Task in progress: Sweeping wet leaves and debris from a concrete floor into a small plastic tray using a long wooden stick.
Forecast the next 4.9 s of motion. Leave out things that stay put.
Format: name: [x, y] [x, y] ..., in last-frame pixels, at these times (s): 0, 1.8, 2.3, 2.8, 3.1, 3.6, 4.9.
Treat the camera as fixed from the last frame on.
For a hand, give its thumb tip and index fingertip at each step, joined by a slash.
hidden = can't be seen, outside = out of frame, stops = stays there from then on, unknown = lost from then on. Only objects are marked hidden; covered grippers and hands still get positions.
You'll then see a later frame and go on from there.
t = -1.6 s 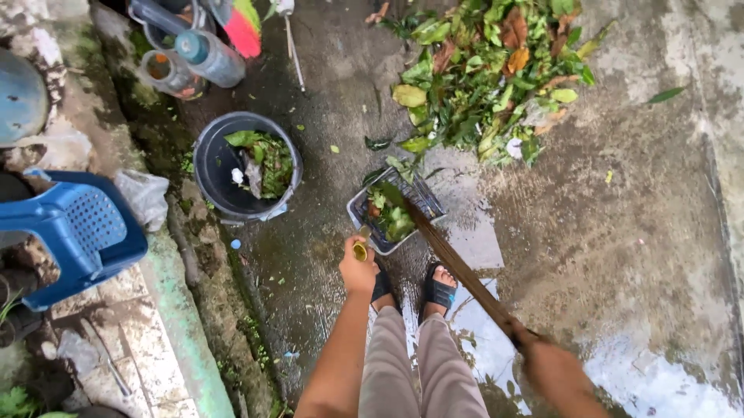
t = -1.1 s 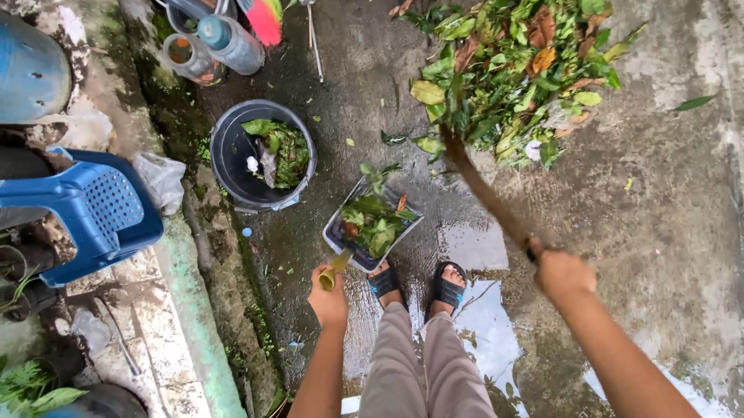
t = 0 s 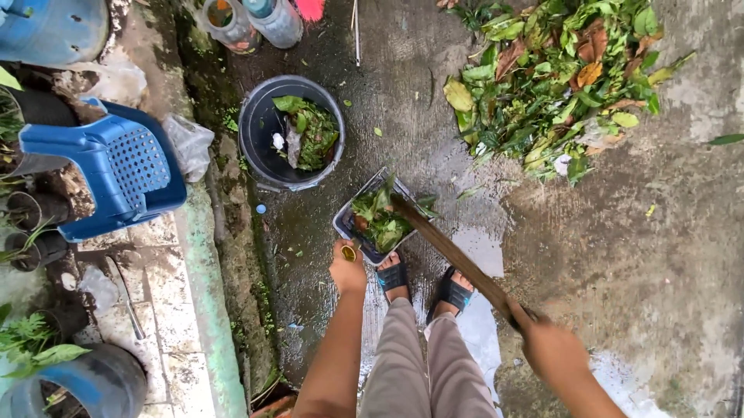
brown stick broom: [463, 264] hidden hidden [507, 257] [577, 165] [570, 161] [584, 134]
dustpan with yellow handle: [378, 218] [233, 125] [236, 116] [213, 57] [341, 24] [440, 136] [424, 137]
pile of wet leaves: [556, 84] [556, 84] [556, 84] [556, 84] [556, 84] [558, 69] [569, 45]
left hand: [355, 253]/[351, 244] [236, 228]/[235, 223] [270, 235]/[277, 229] [226, 222]/[229, 217] [276, 177]/[272, 175] [414, 168]/[410, 161] [395, 181]/[388, 175]

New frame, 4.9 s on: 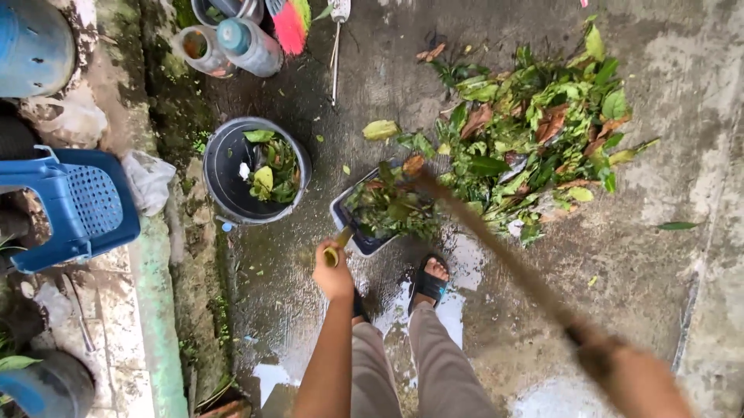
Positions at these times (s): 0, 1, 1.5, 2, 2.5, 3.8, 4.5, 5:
brown stick broom: [502, 255] [516, 181] [450, 166] [484, 194] [437, 250] [498, 130] [425, 280] [394, 301]
dustpan with yellow handle: [374, 211] [352, 216] [349, 217] [346, 217] [343, 222] [344, 221] [334, 217] [329, 238]
pile of wet leaves: [529, 137] [531, 141] [527, 140] [529, 140] [538, 146] stops
left hand: [340, 250]/[334, 244] [332, 256]/[327, 250] [330, 253]/[326, 246] [327, 258]/[323, 250] [325, 265]/[323, 258] [329, 266]/[326, 258] [315, 263]/[312, 256] [300, 269]/[304, 266]
right hand: [577, 359]/[590, 344] [600, 235]/[604, 246] [509, 215]/[503, 217] [584, 260]/[562, 231] [484, 315]/[468, 277] [555, 200]/[541, 158] [481, 380]/[468, 327] [394, 378]/[400, 373]

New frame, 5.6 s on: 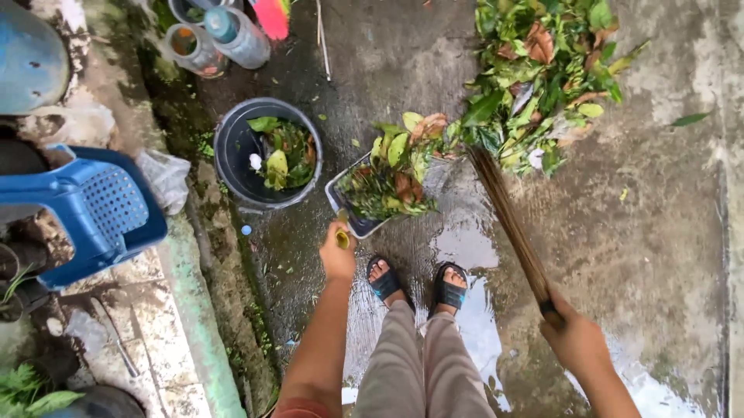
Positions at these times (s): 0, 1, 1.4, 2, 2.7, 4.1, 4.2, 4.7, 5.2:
brown stick broom: [513, 232] [408, 257] [361, 268] [346, 240] [439, 172] [403, 193] [430, 184] [482, 269] [526, 178]
dustpan with yellow handle: [369, 195] [351, 187] [177, 203] [203, 169] [171, 139] [299, 229] [308, 225] [341, 244] [378, 216]
left hand: [350, 236]/[348, 228] [313, 287]/[307, 290] [186, 333]/[177, 342] [309, 220]/[323, 216] [337, 239]/[338, 238] [305, 325]/[306, 338] [307, 324]/[309, 337] [326, 305]/[325, 311] [352, 230]/[351, 235]

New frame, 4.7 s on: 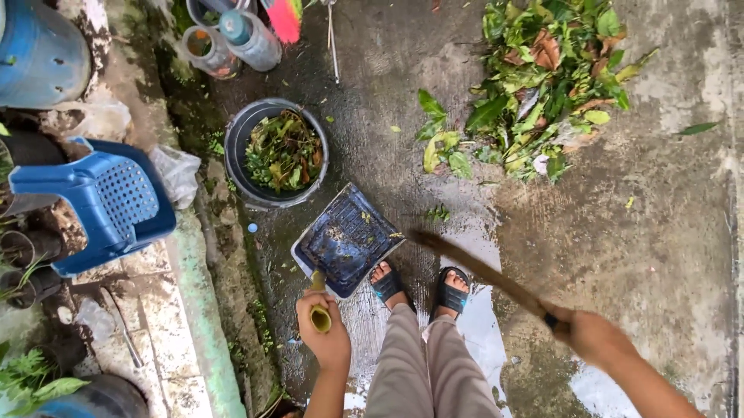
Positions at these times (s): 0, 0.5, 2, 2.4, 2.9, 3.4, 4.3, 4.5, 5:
brown stick broom: [486, 273] [532, 181] [599, 251] [519, 228] [490, 270] [488, 236] [472, 236] [467, 260] [488, 223]
dustpan with yellow handle: [346, 242] [384, 217] [395, 197] [399, 198] [397, 199] [396, 200] [392, 197] stops
pile of wet leaves: [546, 84] [546, 84] [546, 84] [557, 95] [566, 91] [551, 92] [549, 89] stops
left hand: [330, 301]/[328, 306] [358, 230]/[357, 234] [375, 235]/[377, 231] [377, 233]/[376, 230] [380, 234]/[379, 231] [379, 236]/[378, 233] [374, 236]/[377, 233] [375, 237]/[376, 234] [374, 242]/[370, 238]
right hand: [555, 330]/[542, 302] [602, 235]/[593, 217] [619, 343]/[623, 314] [542, 300]/[534, 275] [538, 358]/[524, 326] [527, 316]/[521, 313] [528, 310]/[528, 309] [541, 335]/[503, 299] [517, 305]/[513, 284]

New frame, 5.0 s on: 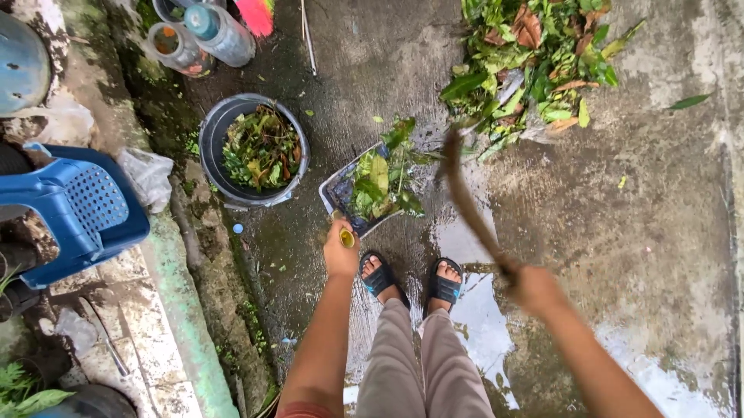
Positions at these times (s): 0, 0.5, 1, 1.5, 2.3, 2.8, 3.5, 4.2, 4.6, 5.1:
brown stick broom: [468, 211] [458, 237] [431, 155] [468, 204] [563, 215] [474, 251] [469, 243] [567, 185] [500, 240] [622, 177]
dustpan with yellow handle: [365, 192] [368, 198] [352, 202] [349, 199] [369, 196] [383, 189] [388, 183] stops
left hand: [354, 237]/[349, 232] [343, 244]/[338, 242] [331, 249]/[326, 245] [333, 251]/[328, 246] [341, 247]/[336, 242] [363, 240]/[359, 234] [368, 239]/[365, 231] stops
right hand: [501, 295]/[497, 272] [543, 306]/[531, 297] [488, 220]/[487, 216] [535, 297]/[518, 249] [582, 308]/[584, 267] [548, 358]/[534, 319] [534, 316]/[504, 277] [628, 250]/[621, 235] [591, 321]/[563, 282] [638, 253]/[645, 220]

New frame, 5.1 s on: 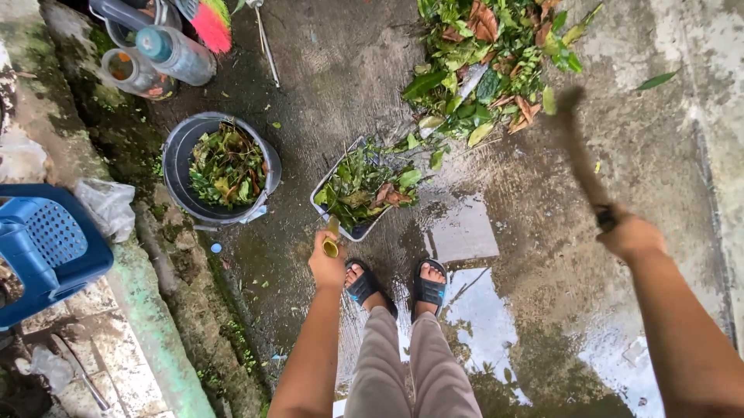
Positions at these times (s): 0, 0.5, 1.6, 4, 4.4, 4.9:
brown stick broom: [582, 166] [482, 226] [415, 265] hidden [232, 246] [285, 243]
dustpan with yellow handle: [355, 190] [357, 190] [336, 205] [187, 204] [22, 216] [135, 187]
pile of wet leaves: [486, 67] [492, 52] [474, 44] stops
left hand: [337, 251]/[334, 241] [340, 245]/[337, 239] [309, 257]/[306, 250] [189, 333]/[172, 334] [111, 304]/[108, 301] [255, 270]/[258, 261]
right hand: [604, 242]/[610, 208] [566, 297]/[533, 268] [497, 361]/[475, 312] unknown

